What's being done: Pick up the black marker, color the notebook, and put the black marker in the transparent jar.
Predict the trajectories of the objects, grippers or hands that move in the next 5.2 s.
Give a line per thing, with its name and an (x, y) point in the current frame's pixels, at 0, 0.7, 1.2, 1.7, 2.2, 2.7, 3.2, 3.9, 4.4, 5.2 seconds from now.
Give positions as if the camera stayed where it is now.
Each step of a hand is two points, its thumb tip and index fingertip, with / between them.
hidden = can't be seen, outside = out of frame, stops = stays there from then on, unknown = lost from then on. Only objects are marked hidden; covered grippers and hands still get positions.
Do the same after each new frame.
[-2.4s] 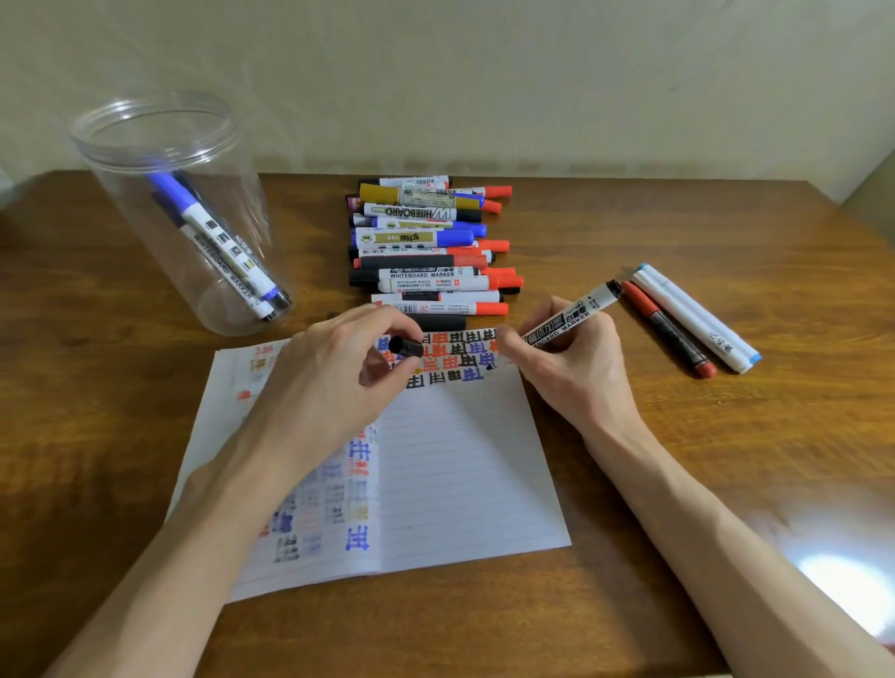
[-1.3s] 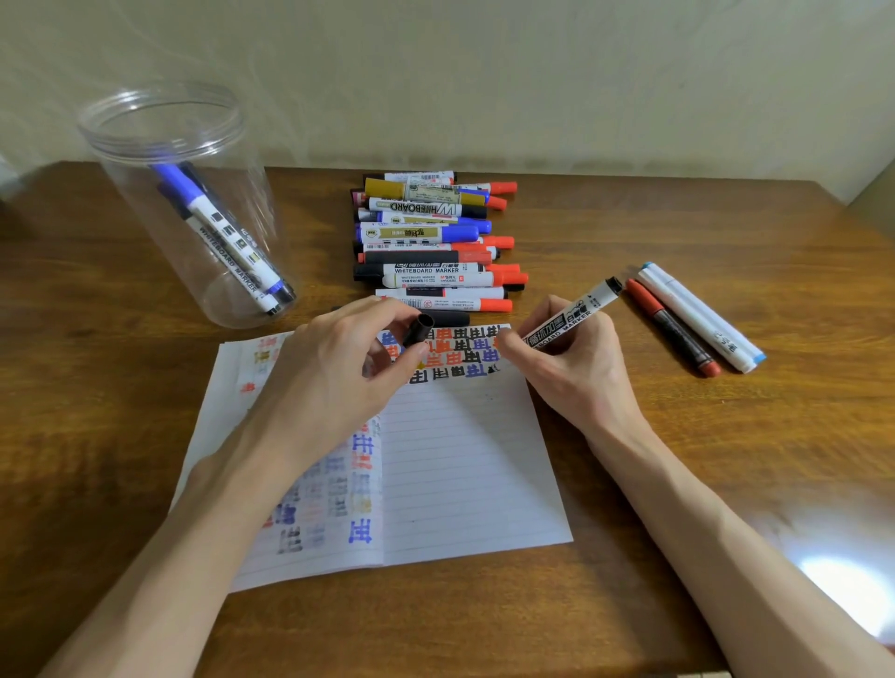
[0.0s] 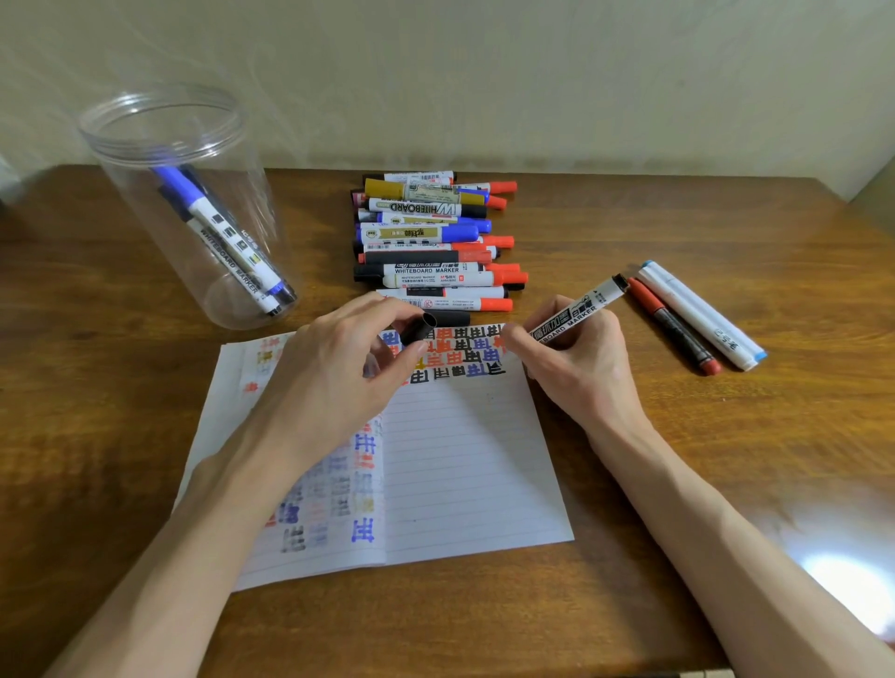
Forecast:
white-barreled black marker: (571, 316) (574, 315) (572, 313) (548, 312) (509, 322) (487, 332) (492, 338) (458, 305) outside (203, 256)
black cap of white marker: (418, 328) (418, 328) (423, 330) (430, 339) (429, 336) (413, 335) (417, 335) (391, 285) outside (84, 106)
left hand: (425, 345)/(426, 319) (426, 344)/(427, 316) (428, 344)/(433, 306) (437, 355)/(436, 322) (437, 350)/(440, 324) (429, 342)/(436, 318) (413, 334)/(431, 319) (403, 295)/(408, 274) outside (103, 89)/(94, 82)
right hand: (508, 329)/(521, 345) (514, 330)/(526, 342) (515, 331)/(532, 347) (509, 302)/(502, 312) (485, 329)/(485, 330) (492, 345)/(493, 335) (486, 343)/(494, 337) (471, 320)/(469, 298) (362, 234)/(359, 182) (370, 234)/(355, 211)

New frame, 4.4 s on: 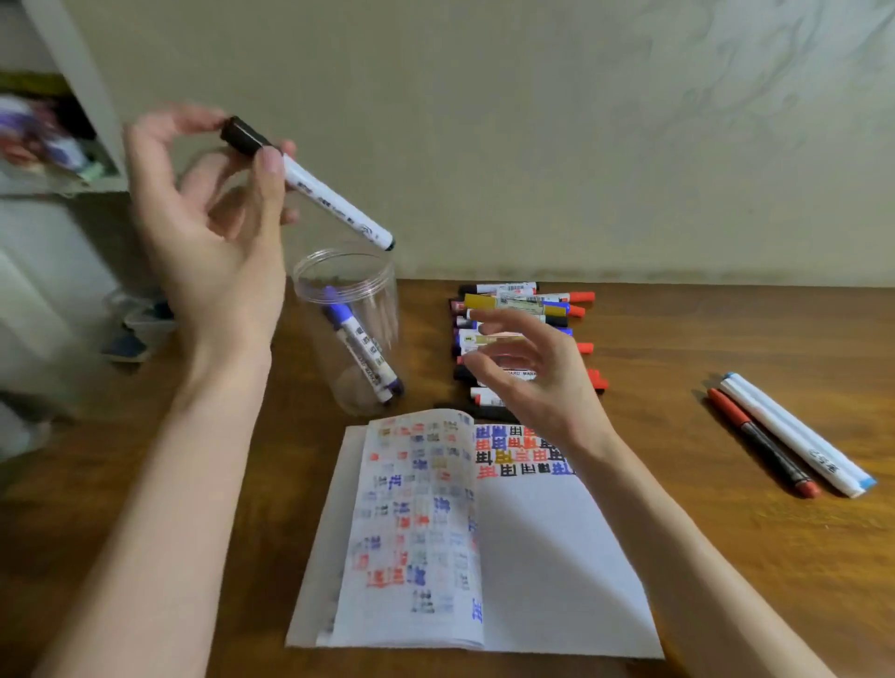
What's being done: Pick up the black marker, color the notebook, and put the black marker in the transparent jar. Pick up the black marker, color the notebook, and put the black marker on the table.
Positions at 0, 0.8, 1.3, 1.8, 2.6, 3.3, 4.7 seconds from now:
white-barreled black marker: (313, 187) (355, 362) stops
black cap of white marker: (245, 137) (308, 271) (331, 321) stops
all-black marker: (485, 412) (485, 412) (485, 412) (522, 420) (557, 409) (597, 414) (648, 415)
cap of all-black marker: (449, 407) (449, 407) (452, 410) (455, 413) (502, 414) (536, 423) (494, 428)
left hand: (263, 149)/(216, 131) (319, 260)/(311, 254) (522, 434)/(512, 415) (471, 405)/(454, 377) (517, 422)/(510, 396) (532, 424)/(536, 435) (512, 430)/(502, 426)
right hand: (473, 352)/(473, 313) (477, 349)/(467, 332) (570, 383)/(566, 368) (543, 423)/(554, 407) (609, 363)/(600, 356) (563, 393)/(559, 413) (588, 398)/(597, 416)

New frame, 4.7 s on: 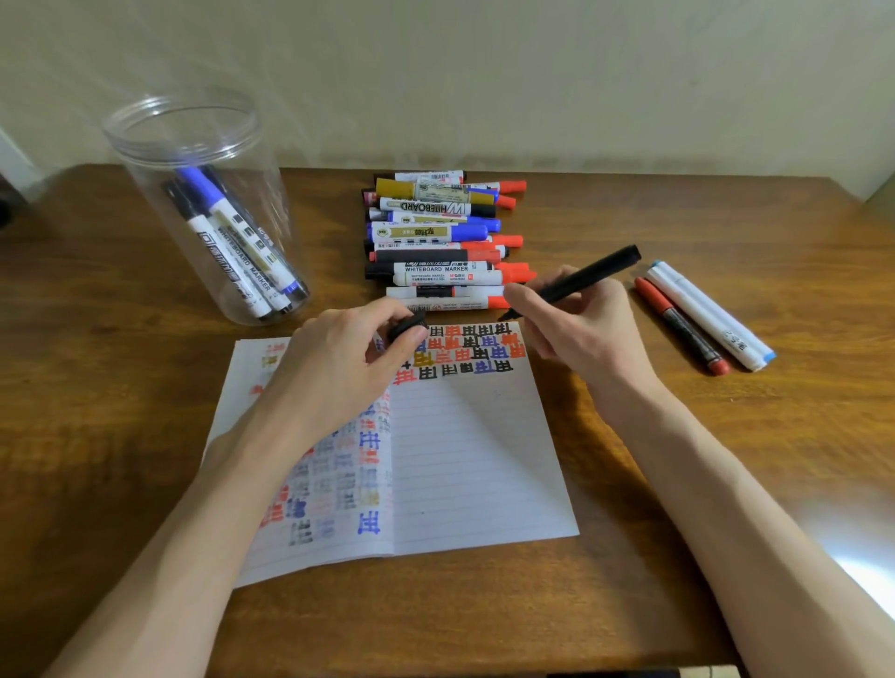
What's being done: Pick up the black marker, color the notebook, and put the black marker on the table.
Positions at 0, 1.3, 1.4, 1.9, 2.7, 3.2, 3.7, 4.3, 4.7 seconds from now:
all-black marker: (573, 281) (589, 315) (587, 315) (587, 316) (586, 310) (581, 316) (584, 315) (590, 313) (555, 286)
cap of all-black marker: (406, 326) (411, 334) (413, 334) (412, 334) (412, 333) (412, 334) (413, 334) (412, 334) (424, 327)
left hand: (428, 327)/(418, 326) (430, 337)/(420, 330) (430, 337)/(420, 332) (428, 339)/(421, 333) (430, 340)/(422, 332) (430, 339)/(423, 331) (430, 339)/(420, 331) (428, 339)/(420, 330) (440, 338)/(437, 315)
right hand: (512, 287)/(522, 307) (530, 325)/(554, 338) (529, 326)/(554, 339) (527, 328)/(550, 340) (521, 315)/(541, 327) (520, 326)/(541, 340) (526, 326)/(546, 339) (529, 327)/(548, 338) (508, 286)/(505, 301)

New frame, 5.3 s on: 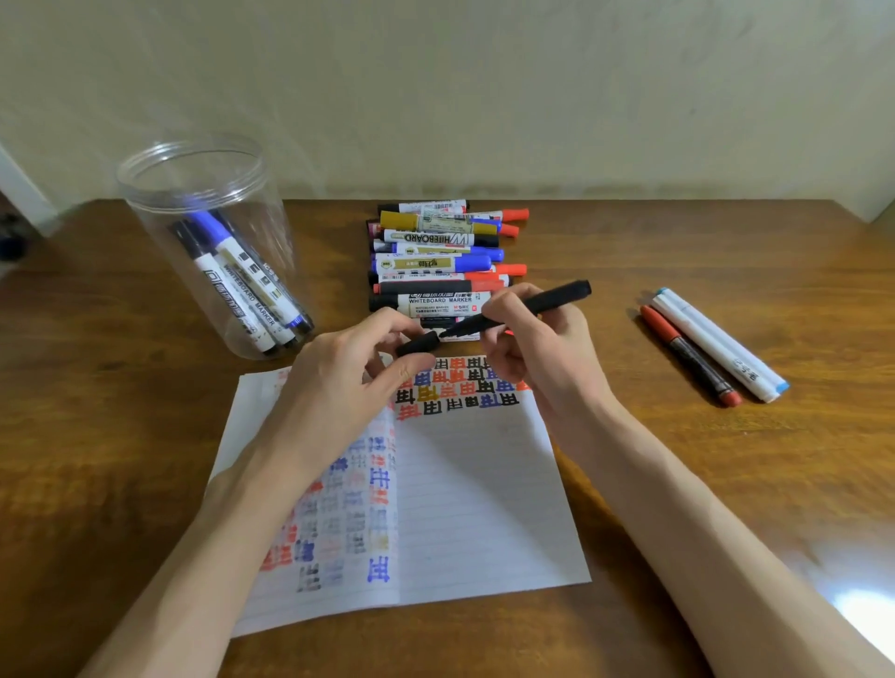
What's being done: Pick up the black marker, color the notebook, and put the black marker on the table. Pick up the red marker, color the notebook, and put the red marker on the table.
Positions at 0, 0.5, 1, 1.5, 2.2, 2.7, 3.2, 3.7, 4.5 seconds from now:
all-black marker: (515, 309) (474, 319) (464, 343) (462, 348) (581, 323) (639, 342) stops
cap of all-black marker: (418, 344) (404, 333) (400, 345) (398, 348) (555, 290) (580, 298) (608, 305) stops
white-barreled red marker: (457, 335) (457, 335) (457, 335) (457, 335) (457, 335) (457, 335) (455, 340) (470, 308) (479, 316)
red marker cap: (508, 333) (508, 333) (508, 333) (508, 333) (508, 333) (508, 333) (505, 336) (525, 286) (412, 329)
left hand: (431, 361)/(423, 329) (414, 341)/(416, 320) (417, 351)/(417, 326) (417, 350)/(418, 323) (402, 420)/(412, 346) (406, 347)/(386, 307) (406, 345)/(384, 307) (420, 340)/(421, 306) (428, 336)/(428, 305)
right hand: (488, 307)/(491, 319) (487, 305)/(470, 315) (476, 348)/(470, 346) (475, 355)/(467, 349) (563, 327)/(579, 316) (581, 320)/(586, 300) (512, 335)/(524, 330) (529, 289)/(537, 284) (504, 296)/(499, 317)

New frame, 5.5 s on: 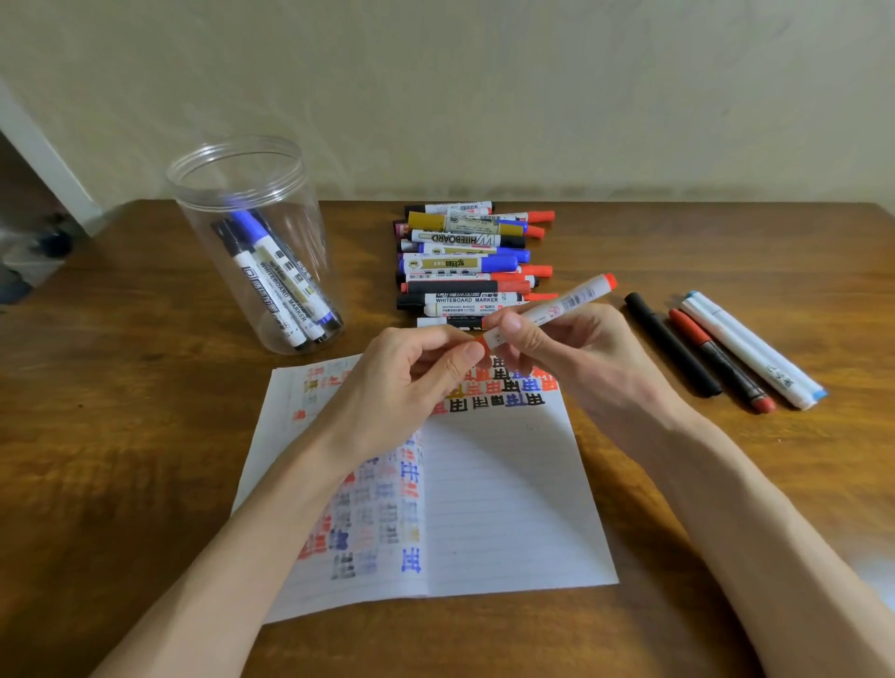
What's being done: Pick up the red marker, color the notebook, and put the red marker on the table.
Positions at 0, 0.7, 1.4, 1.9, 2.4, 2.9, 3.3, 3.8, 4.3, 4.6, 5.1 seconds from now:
white-barreled red marker: (538, 316) (540, 305) (535, 314) (522, 314) (526, 315) (523, 315) (522, 317) (523, 313) (527, 314) (535, 319) (555, 301)
left hand: (480, 347)/(494, 370) (485, 335)/(485, 383) (486, 346)/(484, 388) (469, 346)/(474, 376) (480, 348)/(473, 386) (475, 349)/(475, 392) (477, 353)/(475, 370) (479, 343)/(469, 382) (485, 354)/(485, 381) (485, 351)/(480, 389) (470, 351)/(465, 396)
right hand: (507, 326)/(491, 338) (518, 319)/(502, 315) (516, 316)/(500, 317) (499, 313)/(487, 318) (501, 317)/(486, 333) (501, 316)/(485, 339) (499, 313)/(485, 323) (503, 314)/(487, 323) (509, 318)/(492, 332) (512, 320)/(499, 336) (545, 290)/(536, 320)

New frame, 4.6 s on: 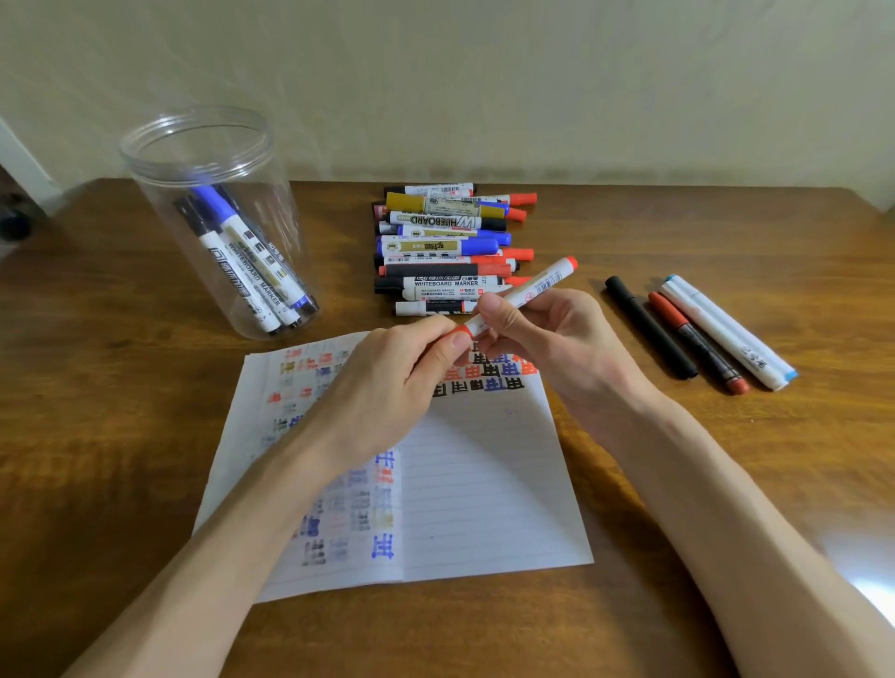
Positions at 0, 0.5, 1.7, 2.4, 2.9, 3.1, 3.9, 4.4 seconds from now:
white-barreled red marker: (513, 301) (534, 283) (600, 324) (596, 324) (596, 325) (587, 329) (589, 329) (595, 325)
red marker cap: (460, 333) (458, 343) (411, 355) (415, 359) stops
left hand: (463, 334)/(458, 373) (447, 334)/(442, 380) (438, 352)/(431, 365) (440, 357)/(432, 364) (441, 361)/(433, 361) stops
right hand: (490, 303)/(478, 319) (525, 272)/(515, 303) (553, 335)/(557, 341) (551, 340)/(558, 345) (553, 341)/(559, 347) (541, 346)/(548, 354) (543, 337)/(551, 344) (551, 338)/(554, 345)

